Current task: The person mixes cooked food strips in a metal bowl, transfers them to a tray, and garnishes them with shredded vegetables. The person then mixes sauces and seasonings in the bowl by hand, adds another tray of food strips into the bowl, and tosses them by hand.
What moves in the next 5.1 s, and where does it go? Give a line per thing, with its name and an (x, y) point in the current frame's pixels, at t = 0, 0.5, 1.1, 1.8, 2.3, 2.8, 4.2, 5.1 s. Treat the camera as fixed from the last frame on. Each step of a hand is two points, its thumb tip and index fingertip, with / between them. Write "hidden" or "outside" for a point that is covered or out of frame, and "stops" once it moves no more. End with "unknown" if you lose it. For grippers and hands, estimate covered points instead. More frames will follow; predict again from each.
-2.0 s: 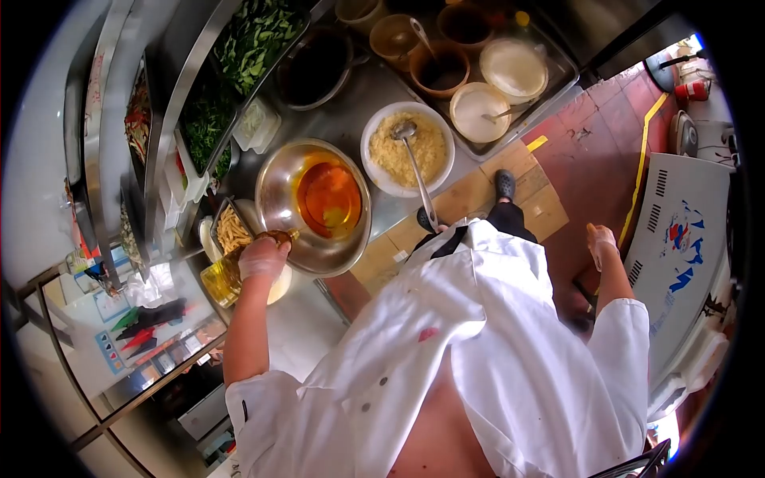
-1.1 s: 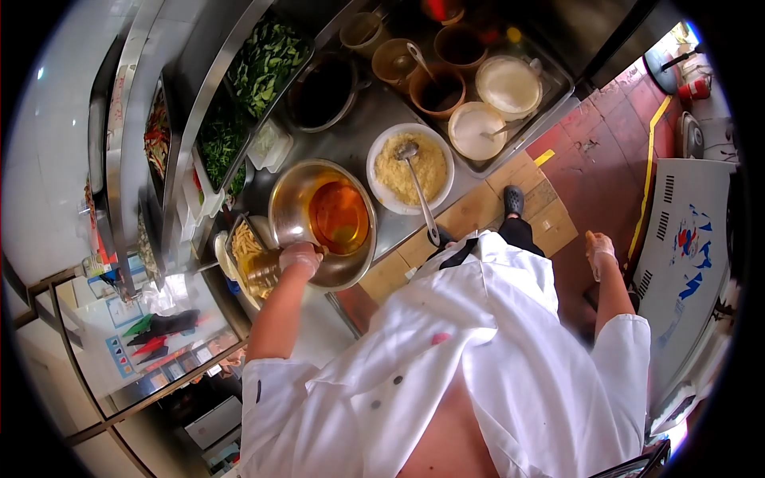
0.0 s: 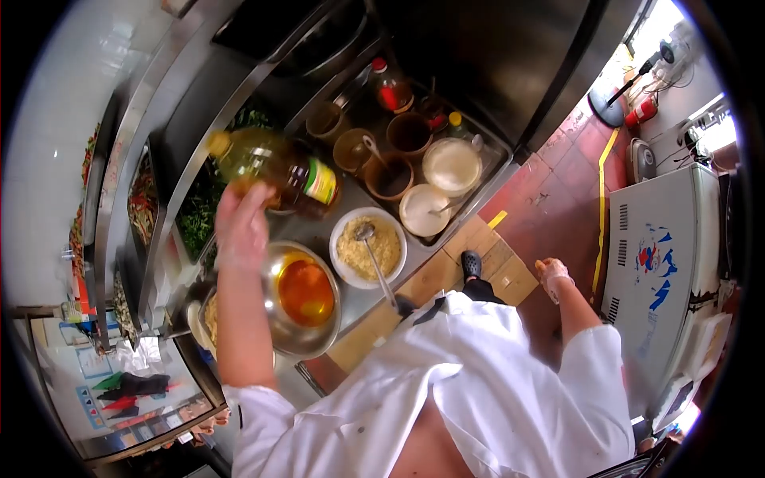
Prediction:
yellow-capped oil bottle: (275, 171) (338, 90) (343, 105) stops
red-capped sauce bottle: (391, 87) (391, 87) (391, 87) (290, 95) (277, 340) (289, 335) (296, 332) (291, 337)
left hand: (259, 188)/(251, 175) (337, 96)/(337, 96) (381, 113)/(370, 112) (245, 112)/(254, 104) (288, 317)/(280, 327) (301, 307)/(292, 316) (302, 306)/(293, 312) (292, 315)/(287, 319)
right hand: (538, 265)/(541, 268) (561, 318)/(561, 317) (570, 288)/(571, 291) (559, 280)/(561, 287) (518, 232)/(521, 234) (519, 282)/(521, 288) (526, 274)/(529, 277) (525, 275)/(527, 278)

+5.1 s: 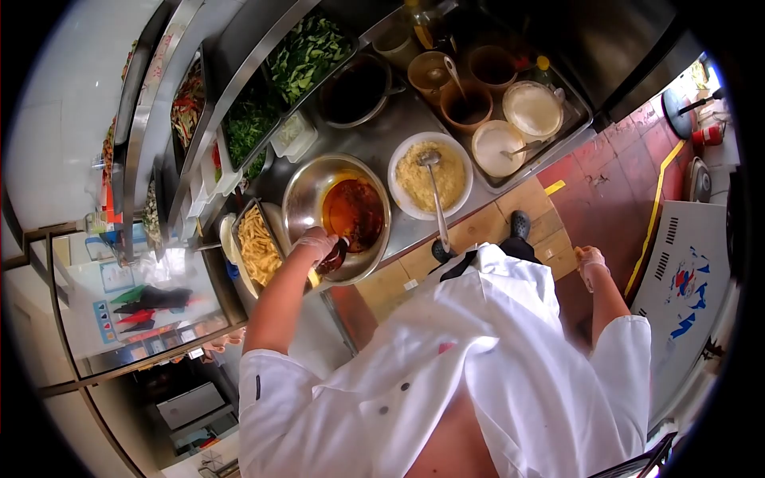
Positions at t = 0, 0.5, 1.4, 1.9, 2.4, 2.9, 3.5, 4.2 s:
red-capped sauce bottle: (327, 259) (321, 262) (310, 262) (316, 261) (315, 256) (303, 254) outside (475, 13)
left hand: (333, 235)/(327, 239) (328, 239)/(316, 242) (311, 241)/(308, 243) (321, 237)/(313, 239) (317, 222)/(314, 228) (272, 251)/(269, 248) outside (343, 241)/(316, 239)
right hand: (577, 249)/(578, 253) (578, 253)/(579, 256) (576, 256)/(576, 256) (579, 264)/(579, 259) (577, 250)/(578, 253) (584, 249)/(585, 253) (618, 249)/(614, 253) (502, 170)/(497, 165)

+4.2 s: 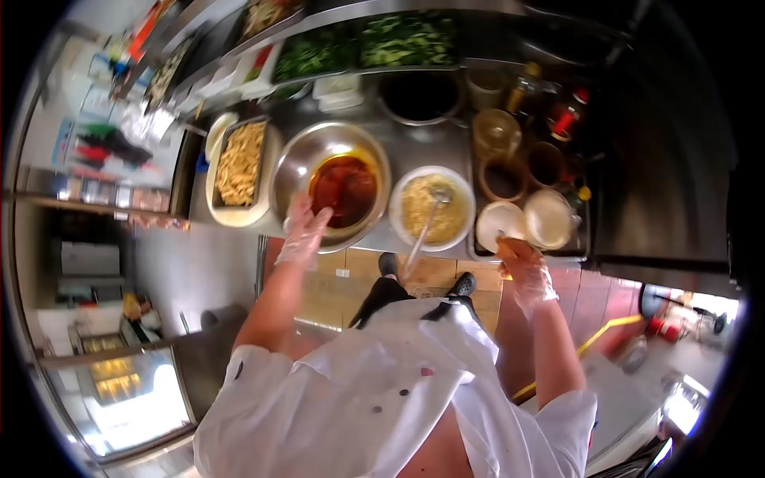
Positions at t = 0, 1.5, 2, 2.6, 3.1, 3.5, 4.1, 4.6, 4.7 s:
large steel mixing bowl: (330, 185) (312, 184) (312, 181) (323, 182) stops
left hand: (329, 214)/(305, 195) (307, 234)/(315, 235) stops
right hand: (500, 254)/(498, 246) (344, 191)/(347, 188) (324, 194)/(334, 189) (344, 178)/(351, 158) (348, 183)/(351, 162) (342, 174)/(353, 159) (342, 207)/(344, 197) (334, 206)/(331, 196) (326, 185)/(322, 174)

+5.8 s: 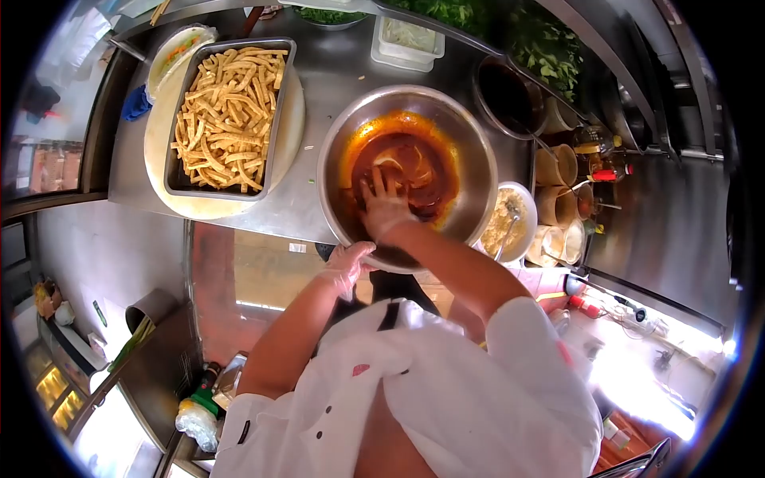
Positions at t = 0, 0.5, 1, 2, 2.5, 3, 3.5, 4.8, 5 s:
large steel mixing bowl: (408, 178) (408, 178) (408, 179) (409, 180) (408, 180) (408, 178) (407, 178) (385, 158) (388, 158)
right hand: (368, 202)/(379, 171) (393, 165)/(387, 140) (400, 147)/(391, 135) (399, 153)/(390, 137) (397, 193)/(402, 161) (381, 186)/(381, 165) (424, 161)/(420, 154) (419, 180)/(420, 177) (385, 172)/(374, 190)

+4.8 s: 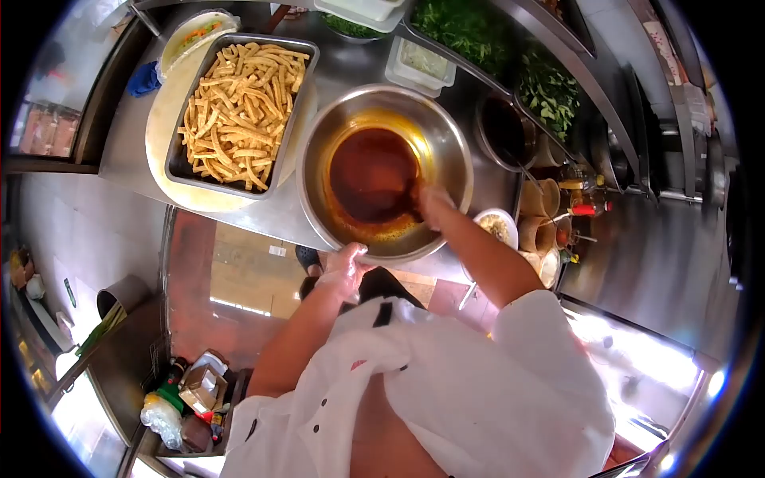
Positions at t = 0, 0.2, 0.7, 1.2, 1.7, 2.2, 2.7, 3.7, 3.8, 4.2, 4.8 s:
large steel mixing bowl: (385, 174) (390, 175) (390, 179) (390, 184) (392, 181) (407, 184) stops
rectangular metal tray: (243, 115) (243, 115) (243, 115) (243, 115) (243, 115) (238, 114) (207, 189) (416, 137) (434, 144) (421, 162) (223, 138)
pile of golden food strips: (241, 115) (241, 115) (241, 115) (241, 115) (241, 115) (238, 114) (200, 183) (413, 183) (410, 182) (391, 176) (391, 176)
left hand: (357, 243)/(360, 246) (361, 242)/(364, 246) (358, 247)/(362, 246) (356, 252)/(360, 253) (360, 247)/(354, 250) (214, 171)/(218, 175) (159, 266)/(162, 263) (485, 137)/(462, 97) (488, 151)/(478, 119) (392, 187)/(419, 146) (184, 205)/(188, 208)
right hand: (413, 199)/(414, 196) (385, 187)/(371, 203) (375, 231)/(377, 225) (366, 220)/(359, 204) (366, 193)/(368, 168) (384, 213)/(397, 182) (398, 197)/(398, 185) (398, 226)/(395, 206) (403, 228)/(398, 211) (393, 215)/(400, 207) (443, 195)/(427, 202)

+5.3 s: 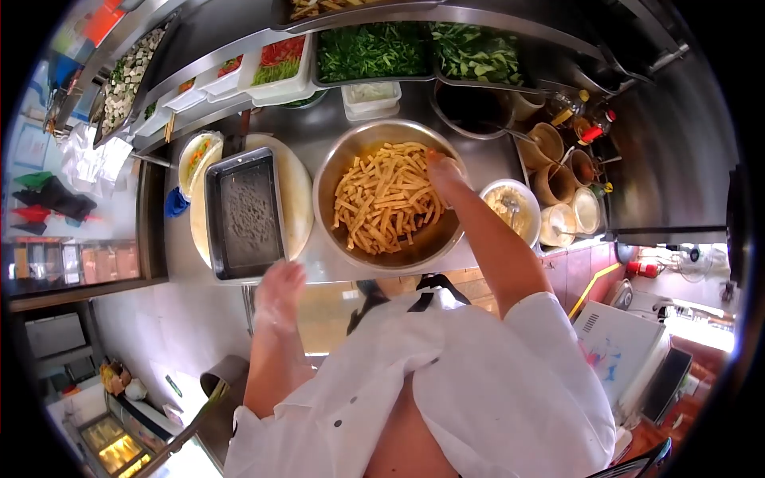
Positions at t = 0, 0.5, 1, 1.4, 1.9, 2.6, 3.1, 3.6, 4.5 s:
pile of golden food strips: (387, 197) (389, 198) (395, 196) (396, 203) (402, 209) (397, 206) (407, 207) stops
left hand: (283, 268)/(287, 262) (379, 177)/(376, 193) (374, 149)/(362, 164) (386, 148)/(378, 158) (373, 181)/(368, 190) (365, 199)/(375, 205) (401, 176)/(406, 190) (372, 195)/(380, 204) (377, 205)/(393, 209)
right hand: (428, 160)/(437, 160) (422, 180)/(407, 185) (424, 165)/(426, 172) (432, 157)/(440, 165) (452, 189)/(439, 198) (424, 177)/(430, 169) (429, 193)/(423, 181) (450, 195)/(444, 207) (430, 174)/(433, 168)

